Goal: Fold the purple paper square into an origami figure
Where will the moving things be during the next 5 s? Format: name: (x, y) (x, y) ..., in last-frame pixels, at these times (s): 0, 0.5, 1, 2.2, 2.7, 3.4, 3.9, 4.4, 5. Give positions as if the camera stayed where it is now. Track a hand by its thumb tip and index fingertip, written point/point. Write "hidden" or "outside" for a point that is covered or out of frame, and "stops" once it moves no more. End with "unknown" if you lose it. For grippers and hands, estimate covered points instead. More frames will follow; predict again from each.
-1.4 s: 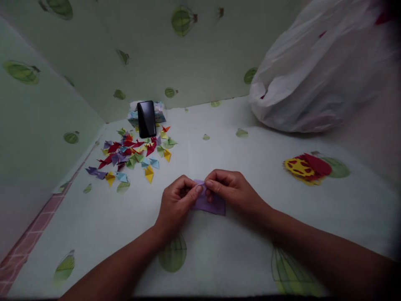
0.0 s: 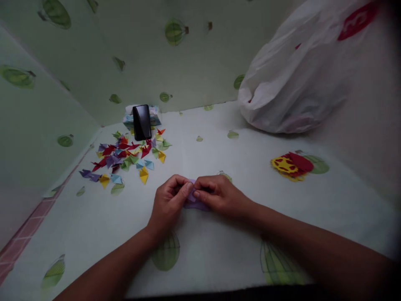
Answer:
right hand: (194, 196)/(199, 203) (197, 182)/(200, 188) (195, 189)/(194, 188) (198, 183)/(202, 188) (193, 187)/(199, 189) (193, 189)/(193, 184) (194, 188)/(195, 185) (193, 188)/(201, 187) (194, 187)/(197, 189)

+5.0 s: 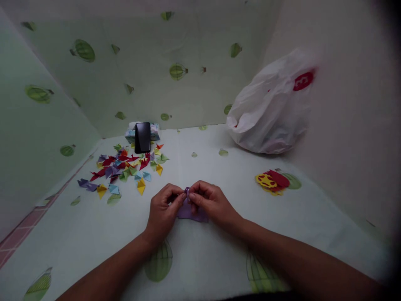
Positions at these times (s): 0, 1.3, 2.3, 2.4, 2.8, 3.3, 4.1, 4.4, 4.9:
purple origami paper: (187, 196) (190, 193) (191, 200) (191, 200) (190, 204) stops

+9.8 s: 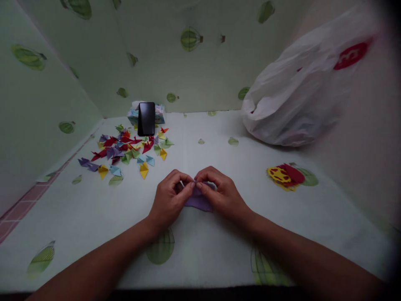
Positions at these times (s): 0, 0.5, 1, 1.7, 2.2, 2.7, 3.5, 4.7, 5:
purple origami paper: (195, 189) (196, 188) (197, 189) (196, 190) (196, 190) (197, 190) (198, 194) (198, 202) (197, 201)
left hand: (193, 183)/(193, 186) (193, 183)/(193, 184) (191, 184)/(193, 186) (191, 182)/(193, 186) (190, 182)/(192, 187) (193, 182)/(192, 185) (197, 184)/(194, 185) (197, 190)/(194, 186) (197, 192)/(194, 186)

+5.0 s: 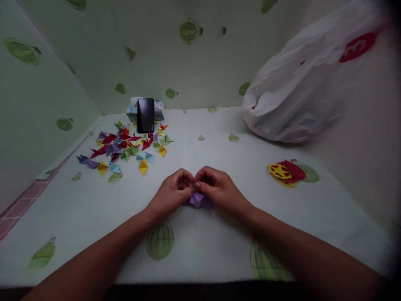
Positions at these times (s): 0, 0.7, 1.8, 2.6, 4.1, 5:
purple origami paper: (196, 197) (189, 216) (197, 186) (195, 187) (193, 192) (194, 193)
left hand: (196, 188)/(194, 182) (191, 179)/(189, 177) (196, 178)/(192, 178) (197, 181)/(192, 179) (196, 182)/(193, 183) (194, 183)/(194, 184)
right hand: (197, 184)/(196, 185) (192, 215)/(196, 203) (204, 180)/(205, 187) (201, 183)/(198, 190) (197, 181)/(200, 186) (196, 183)/(196, 181)

